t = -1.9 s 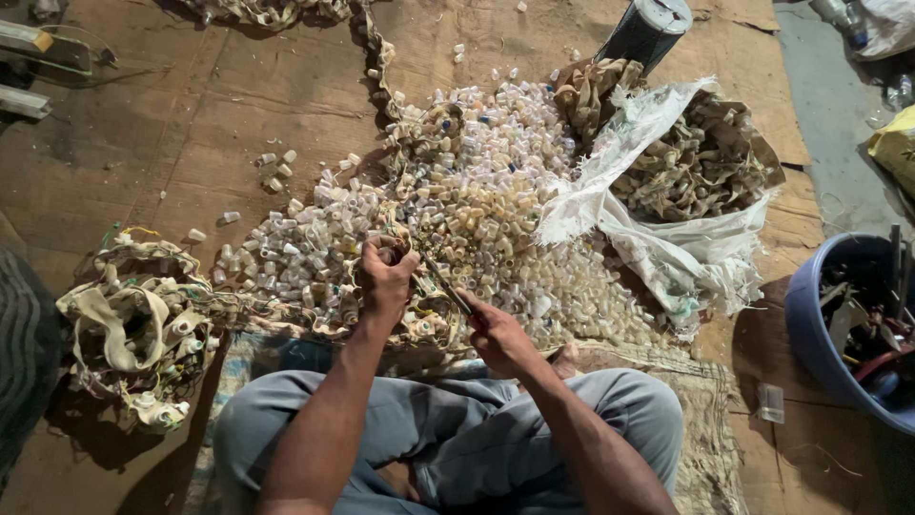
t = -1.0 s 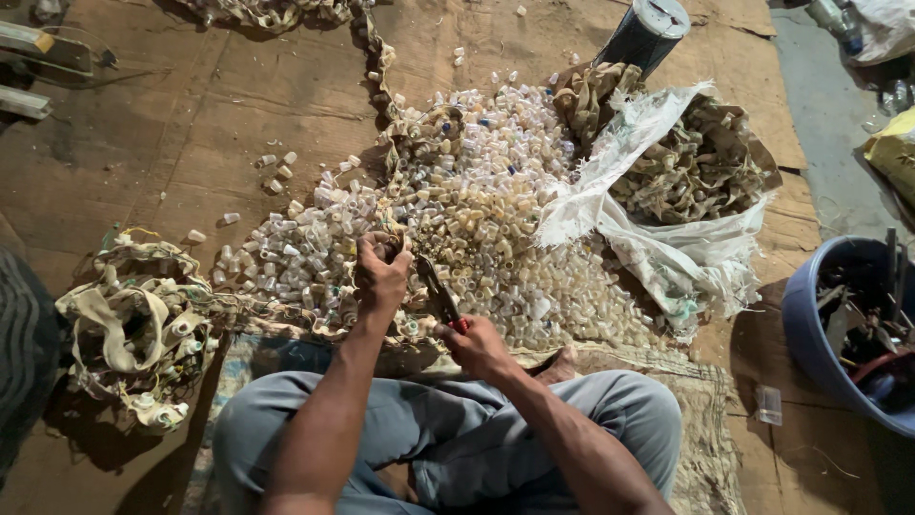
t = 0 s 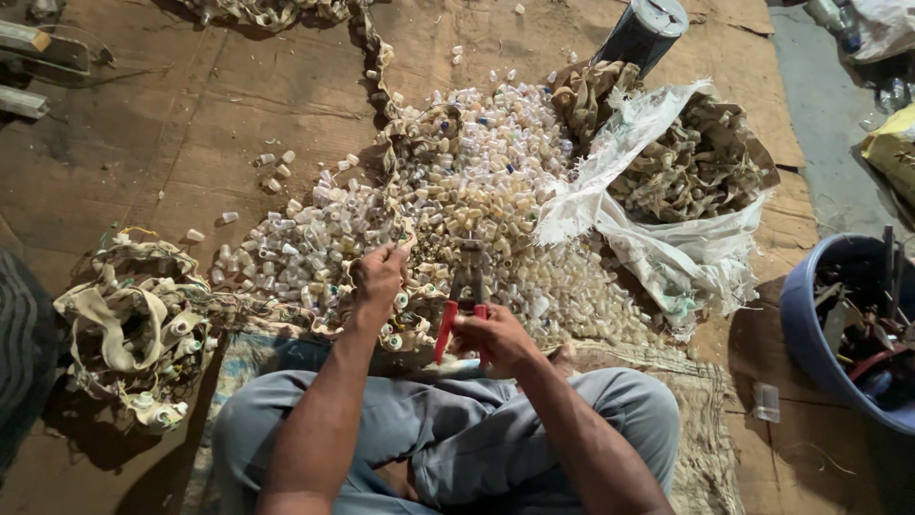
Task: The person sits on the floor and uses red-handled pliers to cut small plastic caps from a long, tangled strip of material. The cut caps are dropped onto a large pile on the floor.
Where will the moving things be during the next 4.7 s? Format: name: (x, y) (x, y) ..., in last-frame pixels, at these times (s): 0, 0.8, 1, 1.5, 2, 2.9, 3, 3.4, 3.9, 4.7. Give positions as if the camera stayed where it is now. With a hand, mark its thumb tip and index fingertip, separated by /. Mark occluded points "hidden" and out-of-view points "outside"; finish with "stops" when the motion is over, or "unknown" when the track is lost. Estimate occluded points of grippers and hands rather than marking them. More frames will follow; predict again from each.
red-handled pliers: (466, 298) (463, 304) (480, 288) (465, 300) (466, 288) (454, 316) (453, 315) (460, 316) (461, 307) (465, 296)
long tangled fabric strip with plastic caps: (402, 232) (409, 233) (408, 234) (373, 241) (377, 239) (420, 231) (420, 230) (431, 230) (428, 231) (386, 227)
left hand: (407, 247)/(408, 260) (407, 251)/(409, 243) (413, 258)/(418, 256) (374, 253)/(381, 249) (372, 249)/(384, 250) (418, 265)/(422, 260) (420, 263)/(424, 260) (412, 269)/(432, 259) (419, 267)/(429, 260) (381, 236)/(399, 244)
right hand: (458, 319)/(456, 316) (458, 332)/(456, 318) (462, 311)/(464, 297) (441, 321)/(422, 318) (436, 322)/(432, 295) (459, 359)/(451, 347) (463, 360)/(456, 351) (466, 360)/(466, 350) (459, 343)/(463, 327) (451, 321)/(462, 320)

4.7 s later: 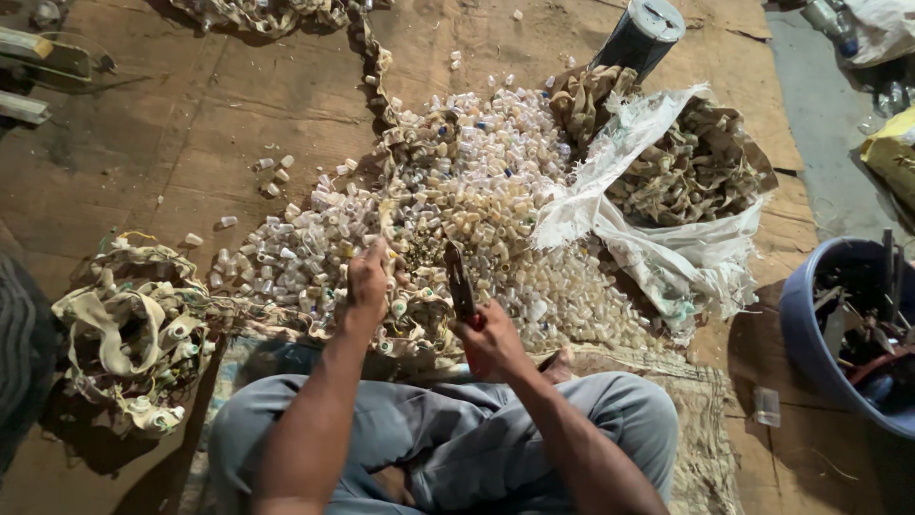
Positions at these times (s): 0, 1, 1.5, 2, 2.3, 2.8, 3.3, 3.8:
red-handled pliers: (463, 298) (462, 294) (500, 273) (480, 263) (480, 260) (488, 288) (467, 278) (462, 303)
long tangled fabric strip with plastic caps: (385, 229) (394, 239) (411, 238) (435, 247) (432, 244) (399, 238) (391, 237) (391, 230)
left hand: (379, 238)/(397, 245) (389, 260)/(408, 265) (399, 260)/(419, 271) (433, 273)/(441, 275) (443, 276)/(438, 261) (416, 257)/(408, 245) (401, 253)/(401, 252) (392, 255)/(379, 239)
right hand: (449, 323)/(461, 322) (449, 293)/(441, 307) (483, 288)/(485, 286) (461, 286)/(464, 282) (467, 283)/(466, 282) (474, 321)/(471, 297) (440, 328)/(450, 304) (479, 338)/(462, 323)

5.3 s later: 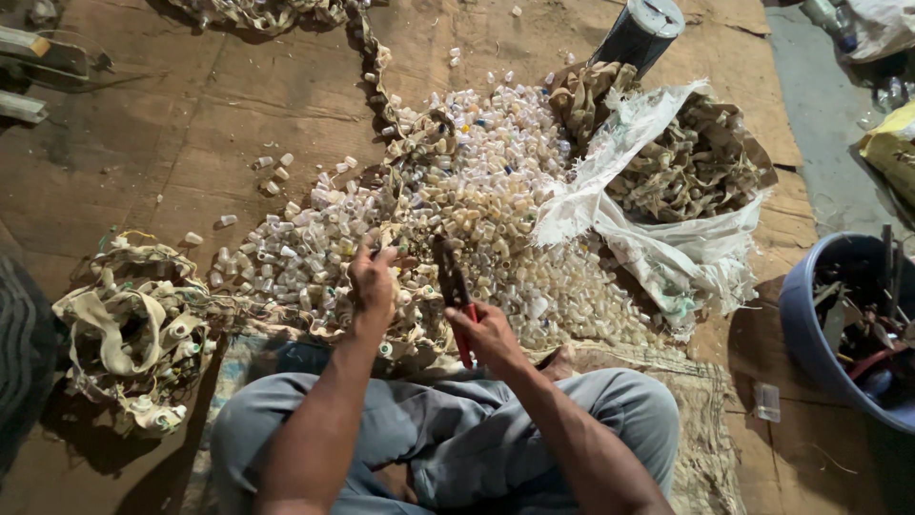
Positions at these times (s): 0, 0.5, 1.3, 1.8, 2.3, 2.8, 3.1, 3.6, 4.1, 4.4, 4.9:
red-handled pliers: (456, 296) (469, 279) (476, 270) (494, 265) (487, 274) (460, 293) (466, 285) (458, 311) (453, 306) (453, 303) (451, 296)
long tangled fabric strip with plastic caps: (387, 230) (409, 234) (442, 250) (434, 245) (415, 236) (382, 233) (398, 237) (395, 226) (406, 230) stops
left hand: (394, 249)/(378, 227) (408, 262)/(405, 239) (449, 279)/(442, 265) (445, 282)/(448, 262) (421, 265)/(423, 254) (383, 260)/(387, 248) (406, 266)/(410, 253) (405, 255)/(395, 240) (413, 258)/(406, 246) (417, 259)/(413, 246) (410, 250)/(410, 240)
right hand: (450, 311)/(458, 325) (458, 295)/(449, 290) (461, 297)/(467, 279) (485, 272)/(487, 266) (480, 288)/(484, 273) (450, 312)/(446, 313) (447, 299)/(450, 290) (461, 351)/(459, 337) (467, 343)/(463, 336) (469, 340)/(462, 325) (446, 316)/(455, 325)

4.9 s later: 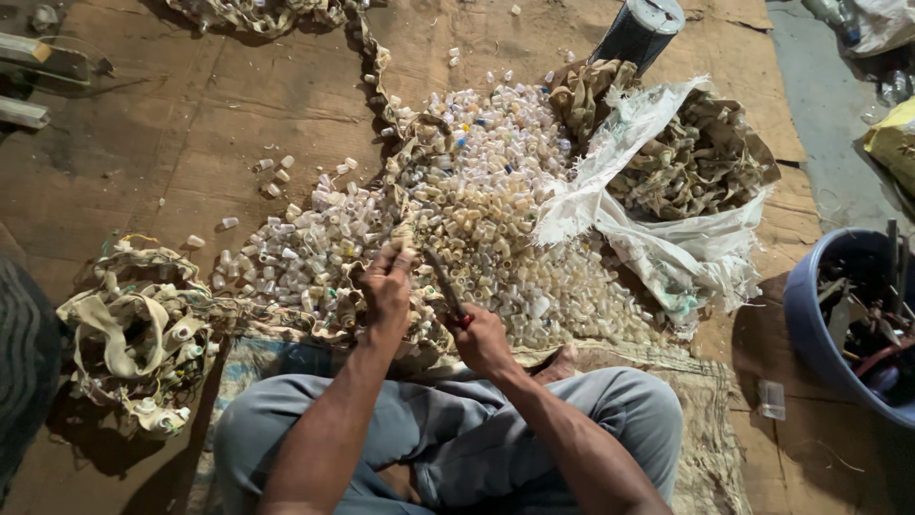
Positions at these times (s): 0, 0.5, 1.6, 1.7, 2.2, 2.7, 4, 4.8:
red-handled pliers: (449, 296) (475, 290) (467, 299) (459, 316) (454, 309) (455, 308) (464, 294) (480, 291)
long tangled fabric strip with plastic caps: (402, 230) (399, 237) (415, 239) (416, 240) (419, 238) (421, 240) (407, 238) (406, 239)
left hand: (407, 251)/(408, 240) (405, 272)/(402, 250) (399, 259)/(406, 260) (401, 257)/(409, 262) (408, 255)/(412, 260) (406, 257)/(413, 259) (399, 251)/(408, 252) (402, 258)/(405, 257)
right hand: (444, 316)/(453, 325) (464, 291)/(451, 295) (462, 336)/(459, 325) (465, 357)/(459, 351) (463, 346)/(459, 334) (466, 334)/(466, 324) (450, 308)/(446, 317) (469, 313)/(467, 308)

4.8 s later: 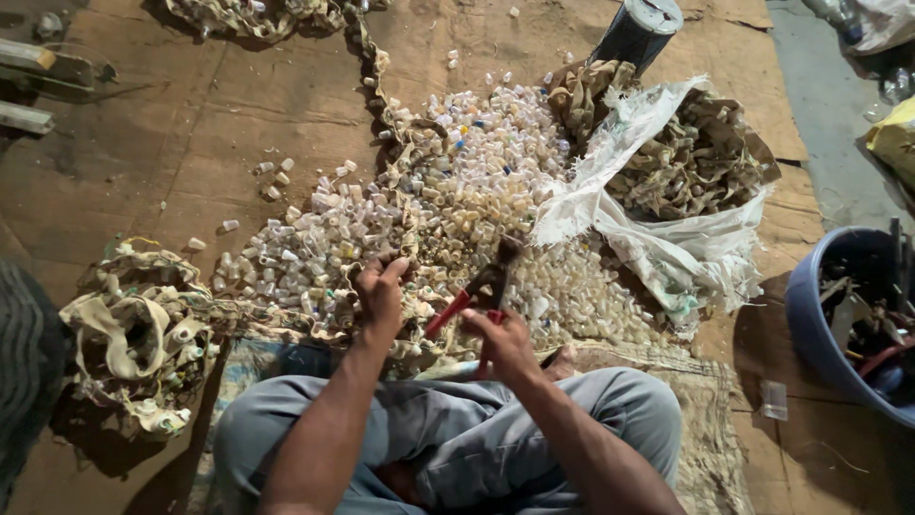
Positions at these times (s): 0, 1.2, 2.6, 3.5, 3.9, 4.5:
red-handled pliers: (482, 292) (474, 281) (484, 279) (460, 294) stops
long tangled fabric strip with plastic caps: (407, 240) (439, 258) (411, 246) (400, 240) (404, 240) (409, 243)
left hand: (404, 259)/(407, 258) (444, 285)/(437, 274) (424, 278)/(426, 263) (412, 260)/(389, 245) (423, 268)/(404, 254) (418, 264)/(403, 254)
right hand: (471, 314)/(469, 309) (448, 296)/(452, 285) (474, 301)/(467, 290) (479, 331)/(482, 283) (480, 326)/(482, 279) (491, 317)/(485, 274)

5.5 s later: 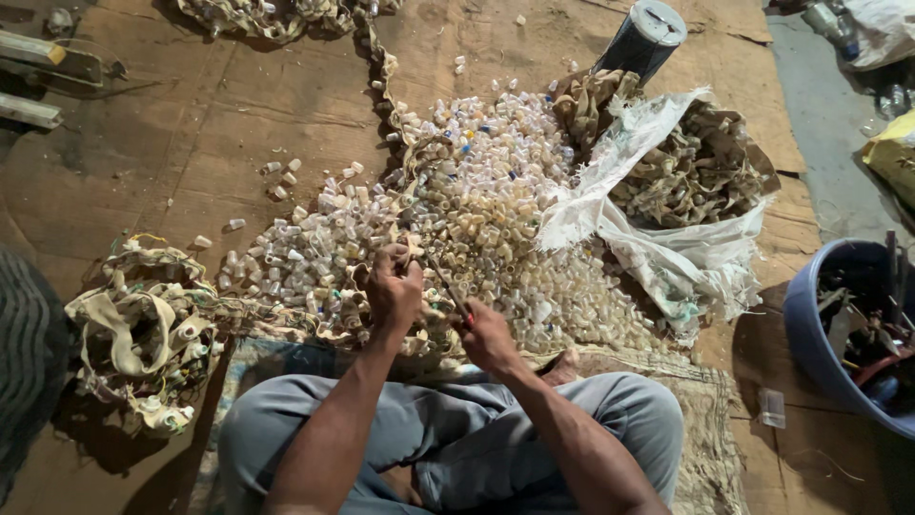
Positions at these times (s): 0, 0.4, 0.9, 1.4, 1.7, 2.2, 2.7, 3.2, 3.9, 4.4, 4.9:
red-handled pliers: (456, 300) (510, 286) (474, 296) (470, 295) (429, 320) (471, 292) (453, 317) (457, 318) (443, 311) (477, 296) (464, 304)
long tangled fabric strip with plastic caps: (409, 242) (360, 231) (410, 248) (389, 244) (389, 243) (408, 249) (419, 249) (419, 251) (394, 242) (390, 244) (383, 243)
left hand: (412, 265)/(405, 256) (360, 243)/(359, 230) (421, 280)/(420, 268) (392, 268)/(387, 255) (395, 262)/(384, 248) (411, 278)/(399, 254) (417, 288)/(418, 264) (428, 294)/(432, 271) (400, 262)/(400, 261) (399, 265)/(411, 275) (380, 262)/(400, 267)
right hand: (451, 318)/(460, 323) (491, 304)/(499, 316) (462, 303)/(454, 317) (452, 330)/(437, 319) (425, 364)/(424, 367) (469, 330)/(457, 306) (457, 348)/(450, 334) (457, 354)/(454, 343) (450, 332)/(443, 333) (470, 301)/(466, 321) (452, 309)/(442, 318)

